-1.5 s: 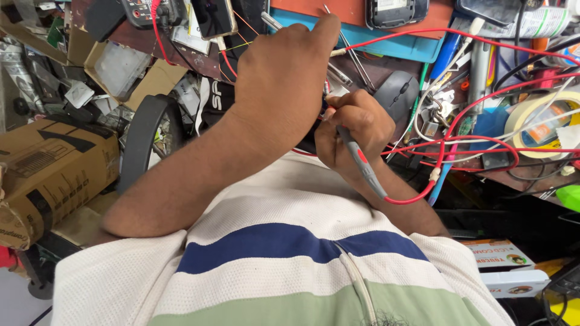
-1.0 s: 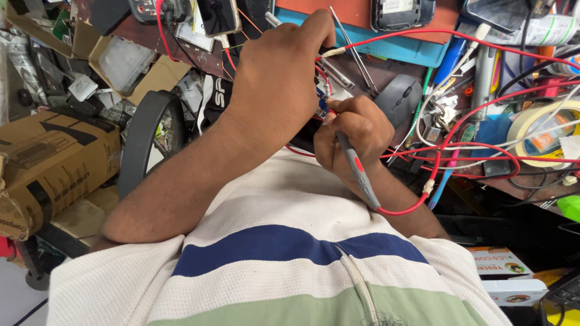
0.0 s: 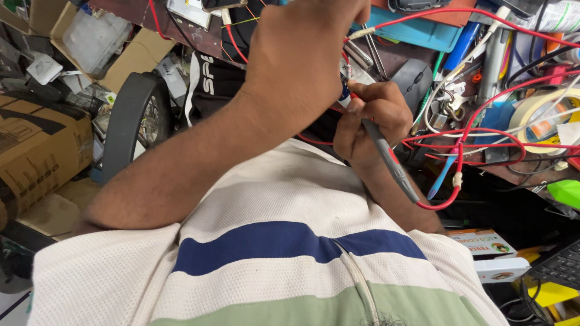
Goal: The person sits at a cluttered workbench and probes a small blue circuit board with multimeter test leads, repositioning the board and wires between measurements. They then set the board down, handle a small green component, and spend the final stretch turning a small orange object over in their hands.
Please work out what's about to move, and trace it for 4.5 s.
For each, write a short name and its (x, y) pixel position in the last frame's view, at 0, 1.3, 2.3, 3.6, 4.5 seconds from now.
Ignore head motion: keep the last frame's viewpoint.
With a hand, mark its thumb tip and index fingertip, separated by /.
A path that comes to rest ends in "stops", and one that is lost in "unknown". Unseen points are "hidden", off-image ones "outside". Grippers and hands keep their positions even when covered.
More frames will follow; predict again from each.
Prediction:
grey and red multimeter probe: (388, 156) (384, 154) (384, 151) (373, 149) (348, 156)
red test lead with taped joint: (361, 34) outside (350, 27) (336, 32) (311, 50)
left hand: (347, 56)/(352, 20) (313, 29)/(320, 11) (320, 45)/(319, 26) (305, 39)/(310, 25) (279, 59)/(289, 51)
right hand: (355, 96)/(369, 103) (345, 93)/(366, 97) (346, 95)/(368, 98) (335, 93)/(360, 97) (311, 100)/(333, 112)

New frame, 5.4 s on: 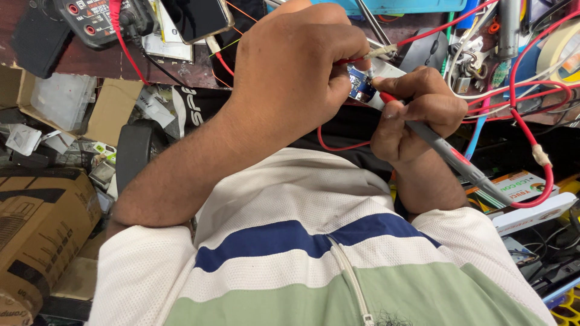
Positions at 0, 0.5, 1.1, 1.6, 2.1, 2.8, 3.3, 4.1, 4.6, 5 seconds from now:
grey and red multimeter probe: (449, 154) (451, 153) (450, 151) (459, 143) (504, 118) (526, 118) (495, 132) (482, 139) (475, 143) (473, 146)
red test lead with taped joint: (382, 51) (379, 46) (378, 45) (390, 43) (438, 25) (458, 15) (426, 29) (413, 35) (405, 40) (401, 41)
left hand: (336, 68)/(355, 61) (334, 65)/(351, 57) (333, 65)/(350, 56) (348, 64)/(362, 55) (398, 44)/(411, 34) (419, 29)/(421, 21) (382, 48)/(390, 43) (366, 63)/(378, 50) (359, 64)/(373, 55) (359, 63)/(373, 53)
right hand: (387, 104)/(408, 103) (387, 103)/(407, 104) (387, 99)/(406, 102) (395, 97)/(421, 94) (442, 79)/(471, 70) (463, 74)/(491, 65) (433, 87)/(463, 78) (418, 93)/(449, 84) (410, 99)/(441, 91) (408, 104)/(437, 94)

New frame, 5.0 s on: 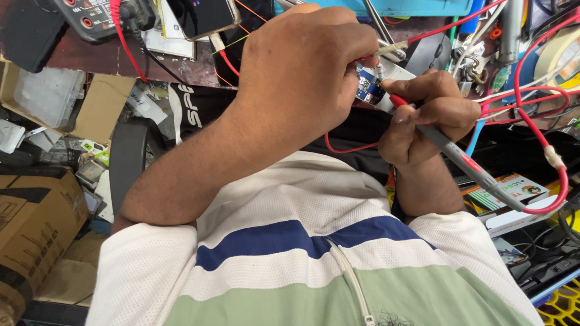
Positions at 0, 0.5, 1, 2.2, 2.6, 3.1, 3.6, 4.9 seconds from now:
grey and red multimeter probe: (460, 157) (456, 156) (453, 156) (454, 156) (455, 156) (457, 155) (446, 159) (464, 157)
red test lead with taped joint: (392, 47) (389, 47) (387, 47) (386, 46) (385, 46) (386, 45) (373, 45) (381, 47)
left hand: (350, 67)/(364, 58) (349, 66)/(360, 61) (347, 66)/(357, 61) (345, 65)/(355, 60) (340, 63)/(354, 59) (341, 63)/(353, 58) (339, 62)/(344, 58) (341, 62)/(358, 54)
right hand: (397, 111)/(426, 103) (395, 109)/(418, 106) (391, 110)/(410, 108) (394, 109)/(415, 105) (393, 108)/(410, 108) (393, 108)/(417, 101) (388, 106)/(406, 108) (395, 108)/(422, 101)

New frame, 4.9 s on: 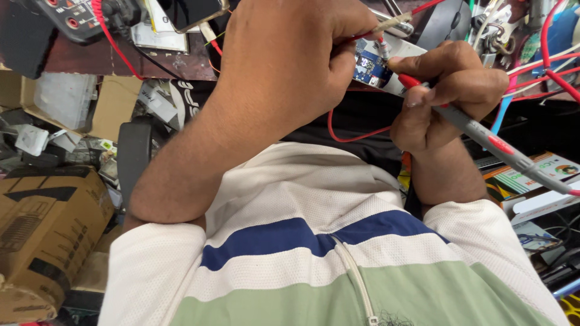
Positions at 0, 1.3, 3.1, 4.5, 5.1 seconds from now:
grey and red multimeter probe: (489, 140) (502, 112) (503, 118) (506, 114) (508, 122)
red test lead with taped joint: (392, 22) (376, 32) (397, 28) (399, 29) (406, 31)
left hand: (349, 42)/(367, 31) (327, 51)/(347, 44) (343, 48)/(368, 33) (345, 52)/(365, 39) (348, 50)/(370, 43)
right hand: (411, 89)/(441, 80) (438, 88)/(470, 72) (424, 94)/(466, 86) (425, 101)/(468, 80) (427, 102)/(470, 86)

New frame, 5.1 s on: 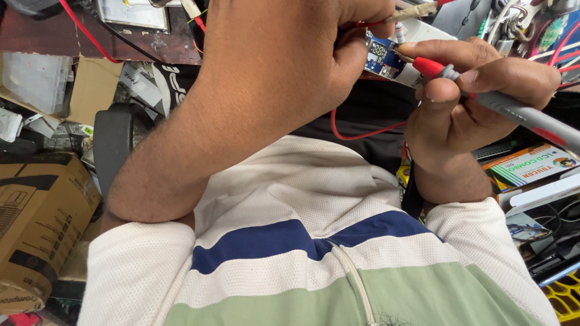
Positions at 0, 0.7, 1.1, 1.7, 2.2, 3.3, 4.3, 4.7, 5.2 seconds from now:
grey and red multimeter probe: (518, 112) (521, 105) (518, 107) (543, 86) (530, 101) (534, 95) (560, 53) outside hidden
right hand: (433, 91)/(478, 73) (439, 89)/(481, 74) (434, 88)/(478, 73) (488, 96)/(498, 61) (454, 90)/(489, 71) (474, 112)/(491, 69) (569, 88)/(536, 31) outside/(543, 5) outside

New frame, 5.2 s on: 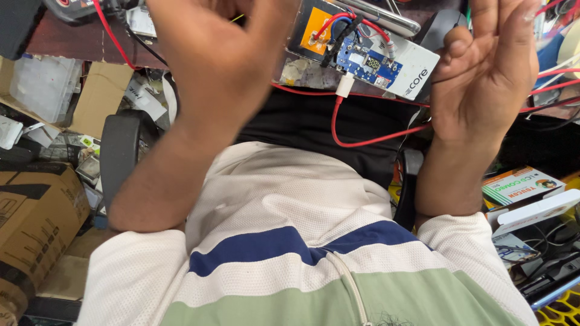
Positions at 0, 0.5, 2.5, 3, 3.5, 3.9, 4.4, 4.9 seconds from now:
red USB cable with white plug: (334, 120) (341, 91) (343, 116) (287, 154) (266, 151) (271, 147) (281, 152) (277, 148)
left hand: outside/(278, 25) (360, 87)/(325, 97) (340, 142)/(334, 132) (281, 164)/(276, 155) (263, 149)/(251, 142) (265, 145)/(255, 137) (276, 163)/(276, 142) (272, 150)/(262, 137)
right hand: (527, 22)/outside (365, 88)/(421, 19) unknown

